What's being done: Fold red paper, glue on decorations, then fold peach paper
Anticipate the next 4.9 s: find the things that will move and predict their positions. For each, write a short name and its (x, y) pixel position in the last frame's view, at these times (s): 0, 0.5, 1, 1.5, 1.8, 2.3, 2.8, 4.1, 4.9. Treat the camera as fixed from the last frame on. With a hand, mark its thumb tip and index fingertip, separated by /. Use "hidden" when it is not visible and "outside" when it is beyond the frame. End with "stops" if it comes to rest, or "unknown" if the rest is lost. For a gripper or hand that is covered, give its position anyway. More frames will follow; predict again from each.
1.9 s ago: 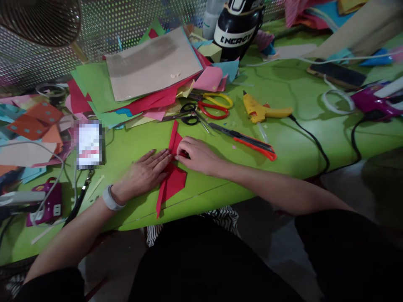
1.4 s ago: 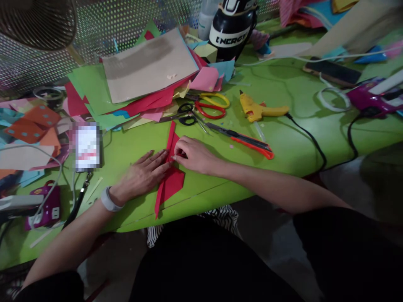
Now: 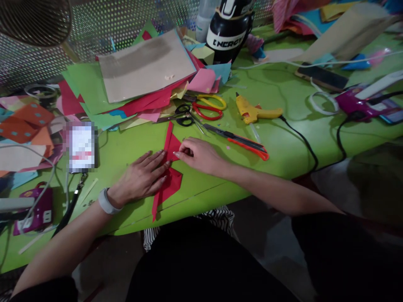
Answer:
folded red paper: (167, 167) (168, 168) (168, 168) (167, 169) (166, 169) (168, 169) (166, 169) (166, 168) (164, 178)
left hand: (166, 179)/(172, 164) (165, 179)/(172, 164) (164, 178)/(171, 164) (161, 179)/(169, 163) (161, 179)/(169, 163) (161, 179)/(170, 163) (161, 179)/(170, 163) (160, 180)/(171, 163) (143, 159)/(151, 154)
right hand: (176, 154)/(181, 156) (177, 153)/(180, 155) (180, 153)/(180, 150) (174, 164)/(176, 165) (172, 163)/(176, 166) (170, 164)/(176, 164) (169, 166)/(176, 162) (186, 157)/(193, 154) (172, 151)/(171, 145)

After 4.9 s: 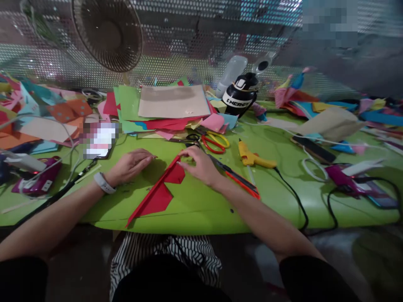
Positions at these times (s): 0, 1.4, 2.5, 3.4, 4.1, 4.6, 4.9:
folded red paper: (162, 186) (170, 146) (171, 155) (169, 156) (162, 157) (165, 165) (164, 161)
left hand: (152, 160)/(159, 160) (171, 148)/(176, 144) (175, 150)/(173, 151) (178, 153)/(175, 149) (171, 153)/(166, 151) (162, 150)/(170, 140) (163, 166)/(170, 155)
right hand: (178, 164)/(177, 159) (182, 163)/(172, 151) (181, 170)/(172, 169) (181, 177)/(171, 179) (176, 180)/(169, 179) stops

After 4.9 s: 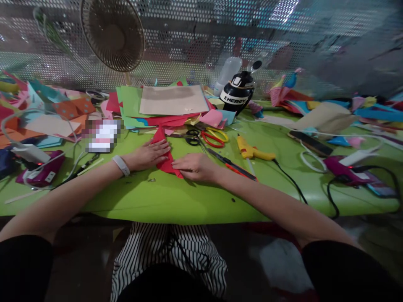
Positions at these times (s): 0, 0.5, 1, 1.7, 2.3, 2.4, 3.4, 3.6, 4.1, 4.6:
left hand: (164, 159)/(171, 150) (169, 175)/(175, 158) (169, 177)/(174, 158) (169, 177)/(168, 158) (169, 178)/(169, 162) (169, 179)/(169, 163) (167, 171)/(170, 166) (167, 170)/(174, 165) (163, 164)/(168, 163) (162, 165)/(169, 159)
right hand: (178, 172)/(171, 172) (181, 173)/(173, 174) (176, 162)/(178, 167) (172, 157)/(175, 152) (171, 159)/(173, 160) (172, 160)/(172, 161) (173, 159)/(172, 161) (173, 159)/(172, 161) (172, 160)/(173, 161) (172, 160)/(173, 154)

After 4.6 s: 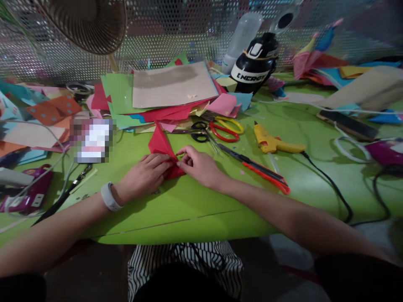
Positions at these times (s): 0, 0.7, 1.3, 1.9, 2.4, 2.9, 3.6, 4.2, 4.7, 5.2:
right hand: (177, 164)/(177, 157) (184, 160)/(184, 159) (185, 168)/(190, 171) (183, 170)/(187, 173) (181, 173)/(183, 176) (175, 170)/(180, 174) (177, 169)/(178, 176) (177, 169)/(177, 176) (176, 169)/(177, 176) (182, 165)/(180, 171)

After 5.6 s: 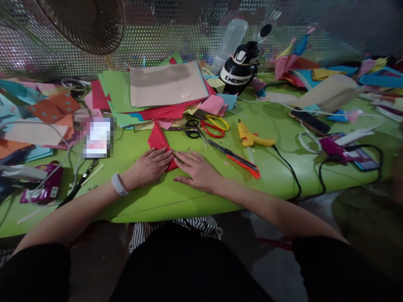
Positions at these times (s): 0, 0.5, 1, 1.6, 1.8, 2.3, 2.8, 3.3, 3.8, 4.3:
folded red paper: (162, 148) (162, 148) (161, 150) (161, 148) (161, 147) (161, 147) (161, 150) (167, 157) (155, 160) (164, 154)
left hand: (167, 167)/(175, 157) (167, 168)/(175, 158) (168, 168)/(173, 156) (175, 181)/(174, 170) (173, 181)/(174, 170) (178, 186)/(175, 171) (170, 188)/(170, 172) (169, 187)/(169, 175) (140, 170)/(141, 155) (165, 166)/(164, 144)
right hand: (174, 180)/(171, 160) (176, 191)/(171, 162) (178, 192)/(173, 164) (177, 187)/(172, 163) (178, 187)/(173, 162) (178, 187)/(173, 162) (175, 186)/(172, 162) (180, 148)/(166, 144) (177, 154)/(164, 152) (184, 164)/(176, 156)

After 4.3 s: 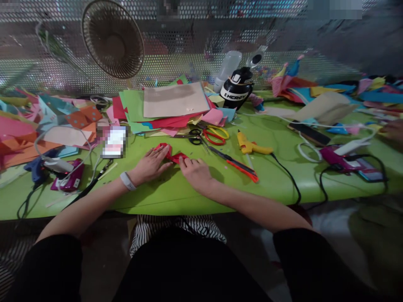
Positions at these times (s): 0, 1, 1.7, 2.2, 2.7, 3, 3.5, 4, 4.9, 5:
left hand: (171, 166)/(171, 147) (167, 158)/(175, 149) (168, 157)/(169, 144) (172, 163)/(169, 145) (172, 167)/(169, 145) (171, 166)/(169, 144) (169, 158)/(169, 143) stops
right hand: (187, 165)/(180, 158) (179, 172)/(169, 168) (175, 172)/(169, 169) (176, 173)/(171, 171) (171, 165)/(173, 167) (170, 162)/(172, 160) (169, 163)/(171, 157) stops

